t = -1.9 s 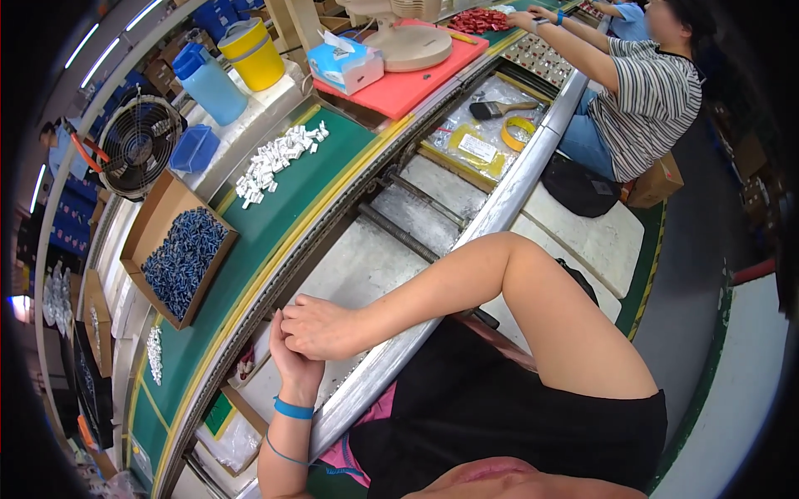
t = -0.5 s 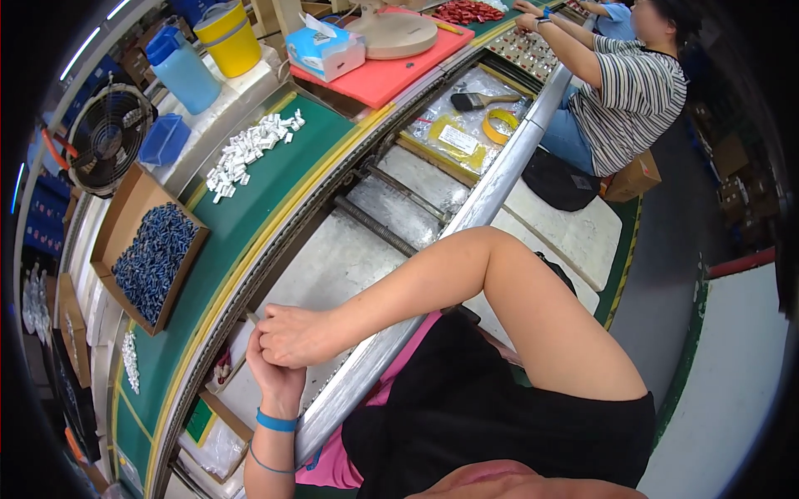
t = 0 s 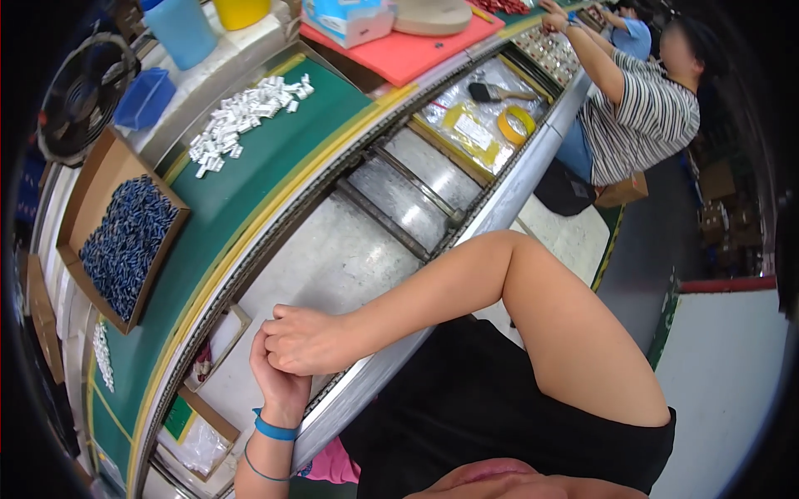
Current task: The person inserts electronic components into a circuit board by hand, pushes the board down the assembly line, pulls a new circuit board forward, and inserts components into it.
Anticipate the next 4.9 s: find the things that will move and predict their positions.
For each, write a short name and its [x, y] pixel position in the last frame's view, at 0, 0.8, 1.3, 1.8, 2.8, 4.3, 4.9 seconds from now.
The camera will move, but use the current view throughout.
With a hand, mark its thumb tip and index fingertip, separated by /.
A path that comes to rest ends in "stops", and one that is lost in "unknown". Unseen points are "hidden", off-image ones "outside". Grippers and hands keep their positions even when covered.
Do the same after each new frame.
circuit board panel: hidden hidden hidden hidden hidden outside [166, 484]
small blue capacitor: hidden hidden hidden hidden [252, 336] [272, 313] hidden
left hand: [261, 329]/[277, 320] [243, 304]/[261, 308] [241, 331]/[253, 334] [250, 339]/[256, 344] [245, 341]/[253, 347] [202, 449]/[208, 436] outside
right hand: [294, 360]/[292, 357] [265, 340]/[258, 339] [260, 336]/[247, 330] [263, 340]/[251, 333] [259, 337]/[258, 332] [277, 303]/[280, 300] [272, 266]/[273, 263]

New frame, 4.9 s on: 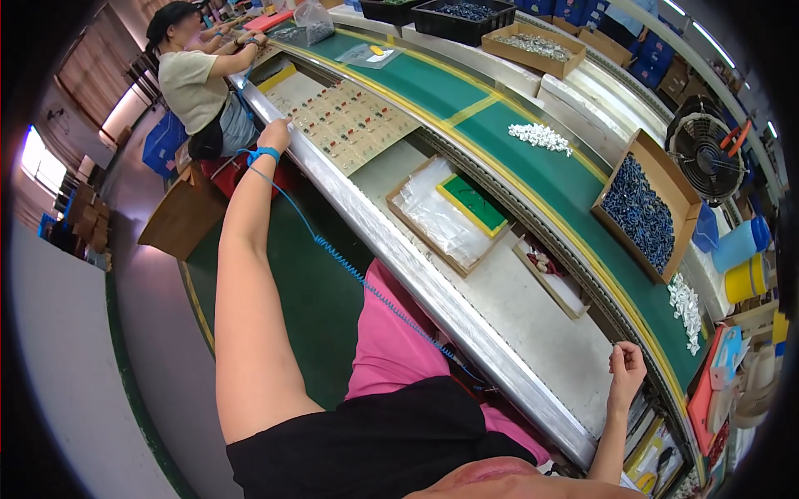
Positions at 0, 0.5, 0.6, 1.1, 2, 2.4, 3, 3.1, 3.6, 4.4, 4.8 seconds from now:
circuit board panel: [350, 125] [353, 129] [367, 137] [482, 236] [594, 377] stops
handful of blue capacitors: hidden hidden hidden hidden [593, 404] [600, 415] [598, 416] [597, 416] [596, 425] [584, 436] [577, 442]
small blue capacitor: hidden hidden hidden [621, 360] [640, 381] [635, 380] [637, 380] [637, 379] [647, 381] stops
small blue capacitor: hidden hidden hidden hidden hidden hidden hidden hidden hidden [631, 422] [631, 406]
left hand: [284, 128]/[291, 118] [297, 122]/[297, 122] [294, 128]/[300, 125] [372, 218]/[392, 211] [608, 393]/[613, 389] [610, 403]/[613, 406] [613, 399]/[614, 401] [612, 398]/[614, 400] [611, 406]/[615, 407] [602, 422]/[604, 431] [600, 425]/[602, 429]
right hand: [616, 348]/[616, 347] [627, 354]/[627, 352] [626, 352]/[625, 350] [624, 368]/[623, 363] [643, 387]/[645, 383] [639, 386]/[642, 384] [641, 385]/[642, 385] [640, 385]/[642, 385] [606, 436]/[619, 426] [625, 431]/[631, 426] [628, 412]/[634, 408]

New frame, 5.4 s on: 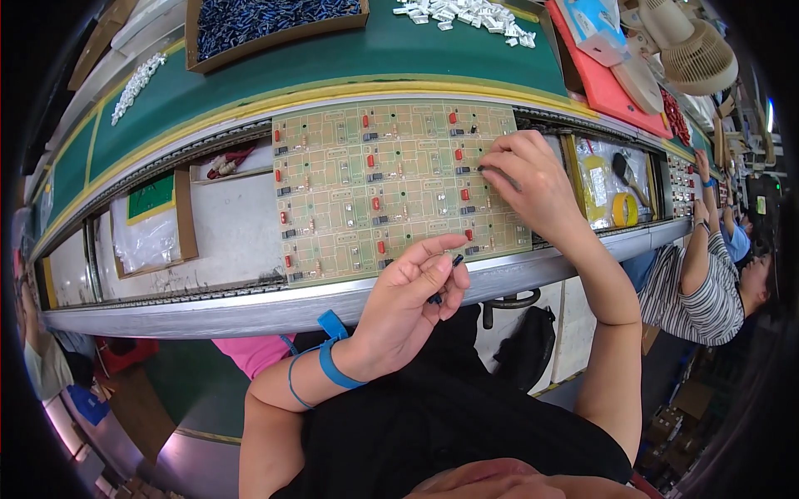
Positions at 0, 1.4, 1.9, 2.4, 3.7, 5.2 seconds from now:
handful of blue capacitors: [438, 294] [435, 309] [443, 315] [451, 333] [436, 325] [400, 362]
small blue capacitor: [457, 259] [489, 207] stops
small blue capacitor: hidden [454, 274] [467, 279] [499, 244] [486, 250] hidden
left hand: [448, 258]/[463, 243] [445, 268]/[467, 262] [455, 277]/[467, 254] [460, 308]/[480, 286] [422, 284]/[462, 273] [407, 321]/[440, 313]
right hand: [493, 177]/[492, 164] [501, 212]/[502, 201] [500, 241]/[498, 225] [507, 255]/[509, 243] [469, 328]/[444, 309] [429, 251]/[430, 242]

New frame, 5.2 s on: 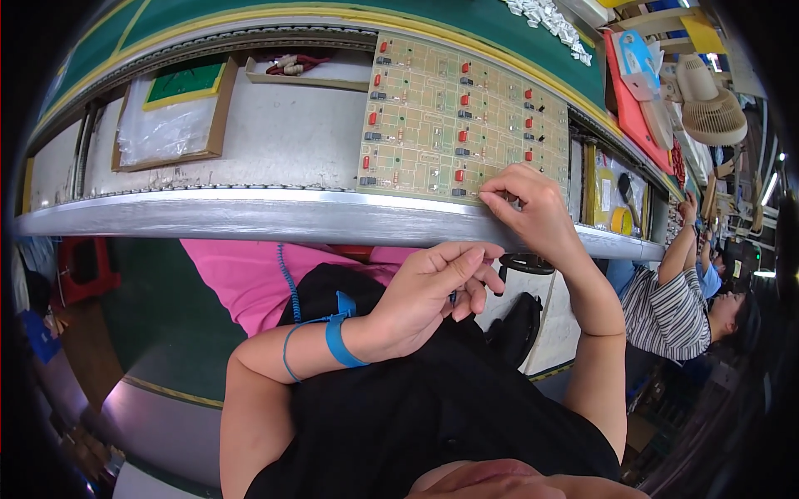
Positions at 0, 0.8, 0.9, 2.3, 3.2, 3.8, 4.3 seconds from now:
handful of blue capacitors: [453, 296] [448, 282] [449, 281] [451, 255] [446, 240] [452, 251] [442, 232]
small blue capacitor: hidden [477, 246] [480, 246] [480, 154] stops
small blue capacitor: hidden hidden hidden hidden [489, 165] [487, 121] [483, 115]
left hand: [476, 249]/[498, 251] [465, 239]/[483, 218] [467, 238]/[485, 218] [434, 194]/[483, 204] [450, 199]/[481, 205] [461, 215]/[483, 202] [440, 188]/[474, 185]
right hand: [487, 197]/[489, 190] [491, 247]/[486, 234] [492, 248]/[486, 236] [480, 257]/[461, 220] [505, 176]/[506, 162] [498, 128]/[499, 118] [500, 134]/[499, 119]

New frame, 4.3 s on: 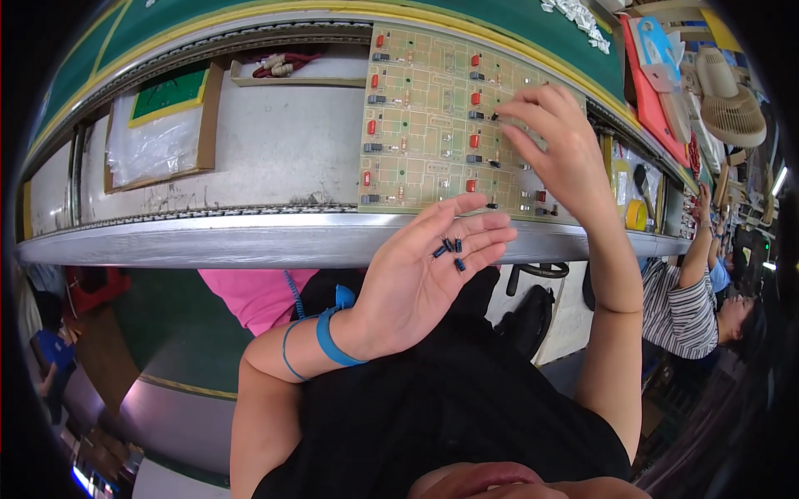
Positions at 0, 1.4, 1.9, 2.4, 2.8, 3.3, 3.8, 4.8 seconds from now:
handful of blue capacitors: [451, 252] [444, 243] [436, 239] [431, 239] [431, 242] [412, 243] [405, 241] [419, 261]
left hand: [448, 205]/[485, 197] [435, 196]/[478, 190] [421, 182]/[472, 178] [412, 183]/[458, 173] [416, 182]/[462, 175] [396, 182]/[452, 174] [389, 180]/[444, 174] [388, 191]/[446, 184]
right hand: [514, 137]/[512, 121] [506, 89]/[502, 78] [481, 250]/[455, 227] [459, 243]/[441, 212] [458, 247]/[446, 218] [432, 66]/[427, 56] [426, 69]/[421, 57] [437, 117]/[437, 106]

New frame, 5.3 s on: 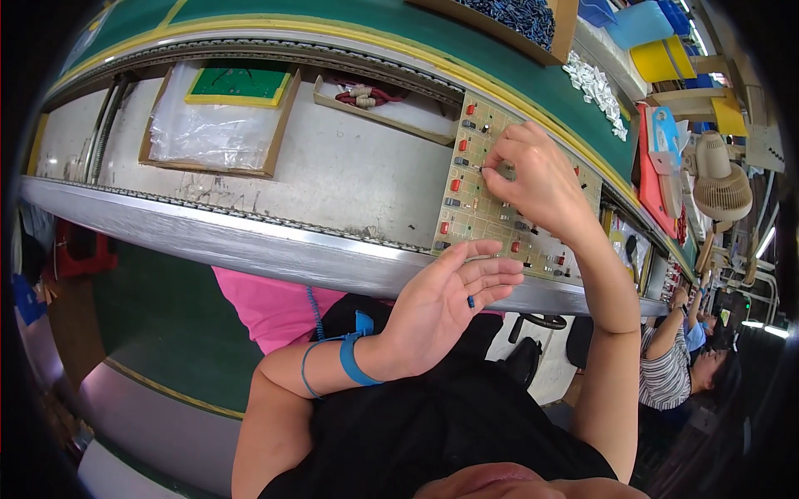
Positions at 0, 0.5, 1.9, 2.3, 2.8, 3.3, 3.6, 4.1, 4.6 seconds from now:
handful of blue capacitors: [471, 301] [456, 286] hidden hidden hidden hidden hidden hidden hidden
small blue capacitor: hidden hidden hidden hidden hidden hidden [533, 30] [471, 233] [464, 242]
left hand: [460, 243]/[500, 245] [434, 226]/[479, 225] [379, 208]/[384, 180] [383, 207]/[387, 180] [381, 212]/[387, 187] [381, 211]/[388, 187] [380, 212]/[385, 190] [377, 198]/[384, 179] [381, 198]/[383, 181]
right hand: [495, 172]/[500, 167] [484, 275]/[480, 256] [484, 211]/[491, 200] [485, 207]/[492, 195] [527, 27]/[524, 17] [520, 18]/[518, 9] [544, 32]/[535, 22] [484, 238]/[484, 229] [475, 245]/[476, 239]

